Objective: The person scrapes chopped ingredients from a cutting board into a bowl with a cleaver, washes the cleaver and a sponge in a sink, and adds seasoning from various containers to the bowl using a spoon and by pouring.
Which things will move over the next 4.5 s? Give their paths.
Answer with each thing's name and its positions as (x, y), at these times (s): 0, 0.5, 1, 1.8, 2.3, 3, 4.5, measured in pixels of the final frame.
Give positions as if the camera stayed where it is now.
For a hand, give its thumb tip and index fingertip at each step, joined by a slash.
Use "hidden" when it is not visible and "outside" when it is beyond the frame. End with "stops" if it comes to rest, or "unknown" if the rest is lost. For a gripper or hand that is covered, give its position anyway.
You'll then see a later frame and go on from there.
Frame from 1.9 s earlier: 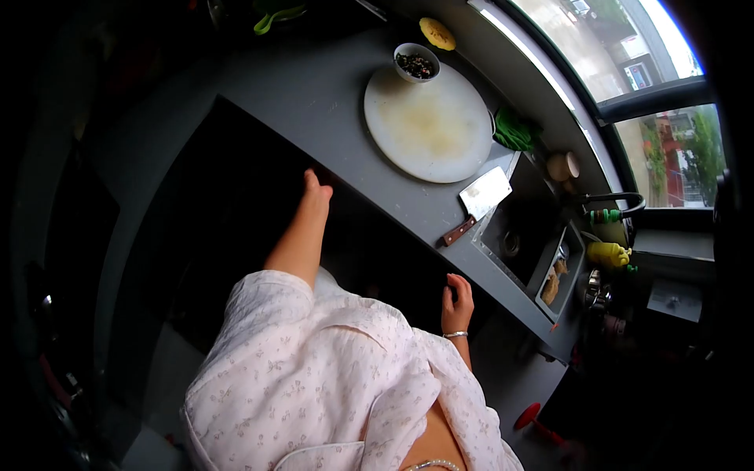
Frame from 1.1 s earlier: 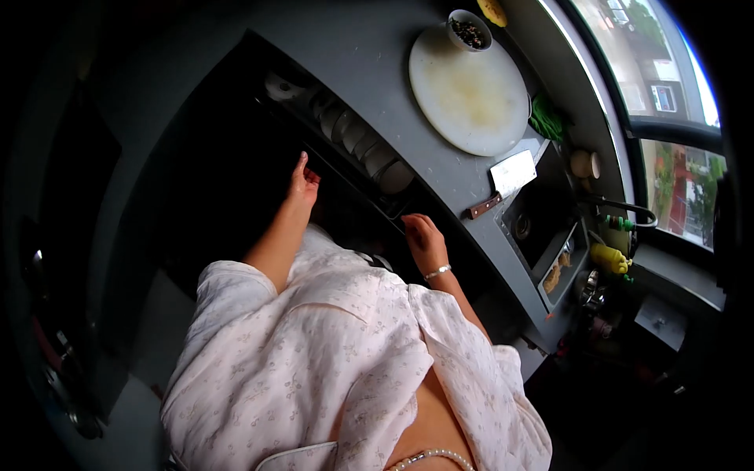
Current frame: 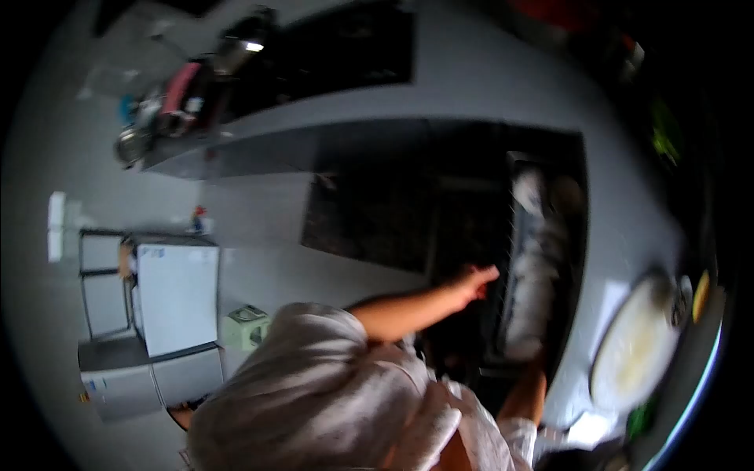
black dish rack drawer: (527, 259) (529, 267) (531, 270) (532, 274) (536, 283) hidden hidden
pair of brown wooden chopsticks: hidden hidden hidden hidden (544, 356) (575, 388) (628, 382)
left hand: (498, 269)/(488, 279) (493, 268)/(479, 272) (494, 270)/(488, 271) (493, 268)/(487, 268) (498, 287)/(492, 285) (562, 355)/(563, 348) (679, 276)/(681, 279)

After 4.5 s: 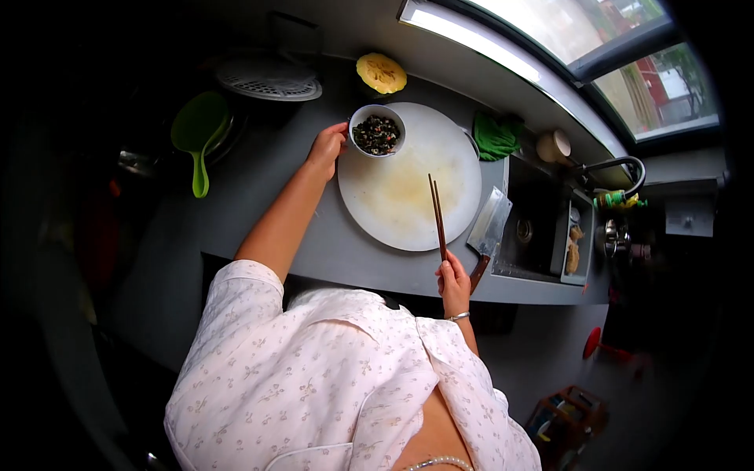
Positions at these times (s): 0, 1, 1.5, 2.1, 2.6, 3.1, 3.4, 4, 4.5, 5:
pair of brown wooden chopsticks: (438, 220) (403, 198) (419, 202) (406, 214) (430, 203) (428, 215) (421, 213) (418, 184) (401, 163) (407, 171)
small white bowl of chopped ingredients: (376, 132) (378, 133) (384, 166) (391, 172) stops
left hand: (344, 137)/(351, 126) (357, 133)/(357, 122) (364, 174)/(361, 162) (366, 189)/(366, 172) (362, 191)/(361, 175) (361, 192)/(357, 178) (355, 201)/(353, 191) (338, 225)/(342, 221) (333, 237)/(335, 233) (324, 249)/(314, 242)
right hand: (445, 262)/(441, 251) (410, 239)/(412, 227) (441, 251)/(442, 232) (439, 249)/(430, 229) (452, 232)/(448, 216) (439, 252)/(441, 238) (440, 249)/(439, 238) (436, 222)/(435, 210) (418, 196)/(423, 175) (436, 218)/(442, 197)

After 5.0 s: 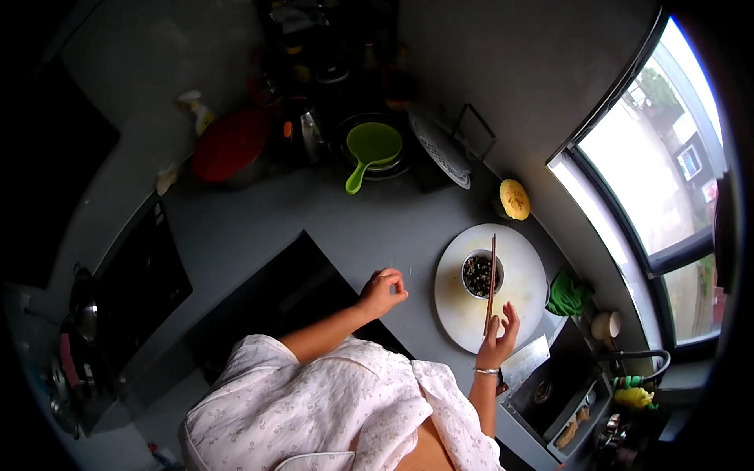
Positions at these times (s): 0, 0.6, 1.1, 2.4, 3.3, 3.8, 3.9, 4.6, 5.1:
blue and white ceramic lid: (332, 74) (332, 74) (332, 74) (352, 97) (377, 254) stops
left hand: (405, 294)/(401, 284) (326, 216)/(327, 207) (297, 201)/(299, 198) (309, 208)/(313, 209) (332, 238)/(335, 234) (318, 205)/(319, 205) (315, 202)/(316, 201) (311, 203)/(312, 201) (310, 200)/(310, 200)
right hand: (500, 318)/(512, 305) (363, 168)/(358, 155) (318, 71)/(328, 61) (355, 91)/(360, 85) (376, 253)/(380, 244) (339, 94)/(343, 96) (332, 82)/(337, 84) (336, 78)/(339, 75) (348, 77)/(352, 77)

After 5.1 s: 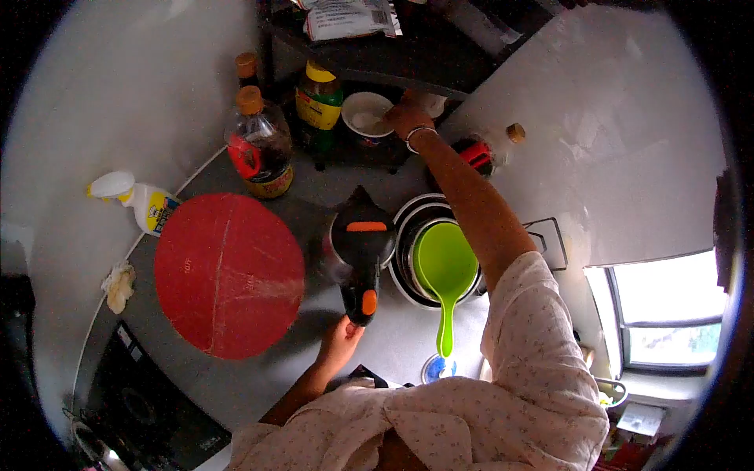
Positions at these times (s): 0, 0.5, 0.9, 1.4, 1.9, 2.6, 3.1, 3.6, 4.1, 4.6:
small white spoon: (372, 120) (385, 114) (394, 119) (396, 118) (410, 132) (563, 351) (547, 380) stops
left hand: (363, 328)/(359, 322) (368, 331)/(368, 326) (367, 331)/(366, 326) (367, 330)/(369, 327) (372, 333)/(371, 329) (449, 370)/(450, 366) (488, 390)/(490, 386) (487, 395)/(489, 392) (491, 394)/(490, 389) (530, 393)/(522, 393)
right hand: (392, 116)/(394, 114) (406, 111)/(411, 112) (414, 121)/(417, 119) (417, 120)/(420, 120) (435, 145)/(432, 145) (573, 365)/(568, 366) (554, 389)/(549, 390) (555, 384)/(552, 384) stops

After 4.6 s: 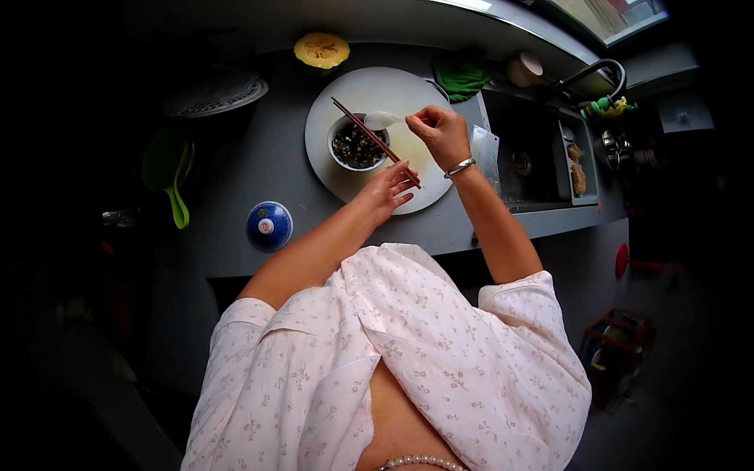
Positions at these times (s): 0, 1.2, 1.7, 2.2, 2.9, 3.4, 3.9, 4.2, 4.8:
pair of brown wooden chopsticks: (376, 141) (315, 155) (314, 154) (315, 155) (316, 156) (316, 157) (332, 154) (329, 154) (346, 148)
small white spoon: (382, 120) (364, 125) (368, 123) (373, 118) (365, 131) (363, 123) (370, 134) (362, 140) (380, 127)
left hand: (405, 161)/(409, 169) (331, 182)/(339, 193) (329, 181)/(338, 193) unknown
right hand: (409, 119)/(414, 122) (386, 123)/(393, 126) (394, 119)/(396, 122) (399, 118)/(405, 121) (388, 128)/(394, 129) (386, 124)/(392, 127) (393, 139)/(399, 140) (386, 140)/(391, 141) (405, 131)/(410, 132)

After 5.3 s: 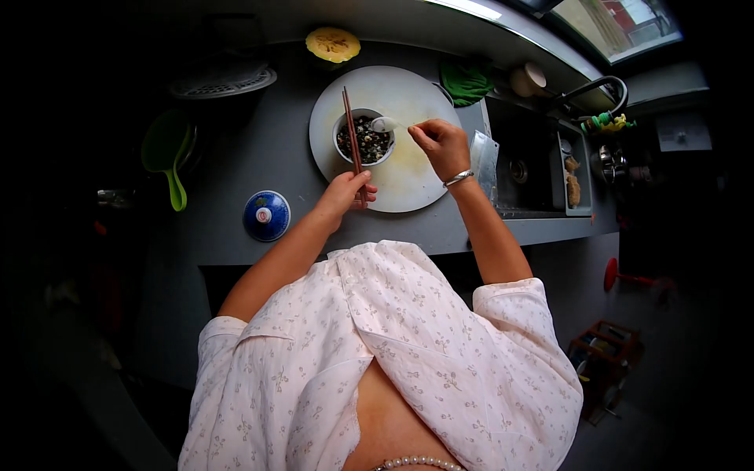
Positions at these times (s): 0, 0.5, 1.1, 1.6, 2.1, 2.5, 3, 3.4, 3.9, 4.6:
blue and white ceramic lid: (266, 215) (266, 215) (266, 215) (266, 215) (266, 215) (266, 215) (261, 217) (146, 210) (86, 141) (97, 133)
small white spoon: (386, 124) (386, 125) (219, 117) (83, 151) hidden hidden hidden hidden hidden hidden
left hand: (367, 173)/(370, 183) (329, 201)/(335, 203) (253, 211)/(263, 213) (182, 230)/(192, 229) (174, 239)/(184, 239) (186, 232)/(193, 231) (207, 237)/(216, 236) (175, 248)/(184, 246) (166, 245)/(175, 243) (167, 240)/(177, 237)
right hand: (412, 130)/(417, 131) (411, 131)/(419, 134) (245, 104)/(249, 114) (93, 138)/(98, 142) (98, 137)/(102, 129) (192, 179)/(192, 175) (265, 222)/(259, 213) (147, 215)/(136, 200) (81, 146)/(84, 134) (90, 138)/(92, 127)

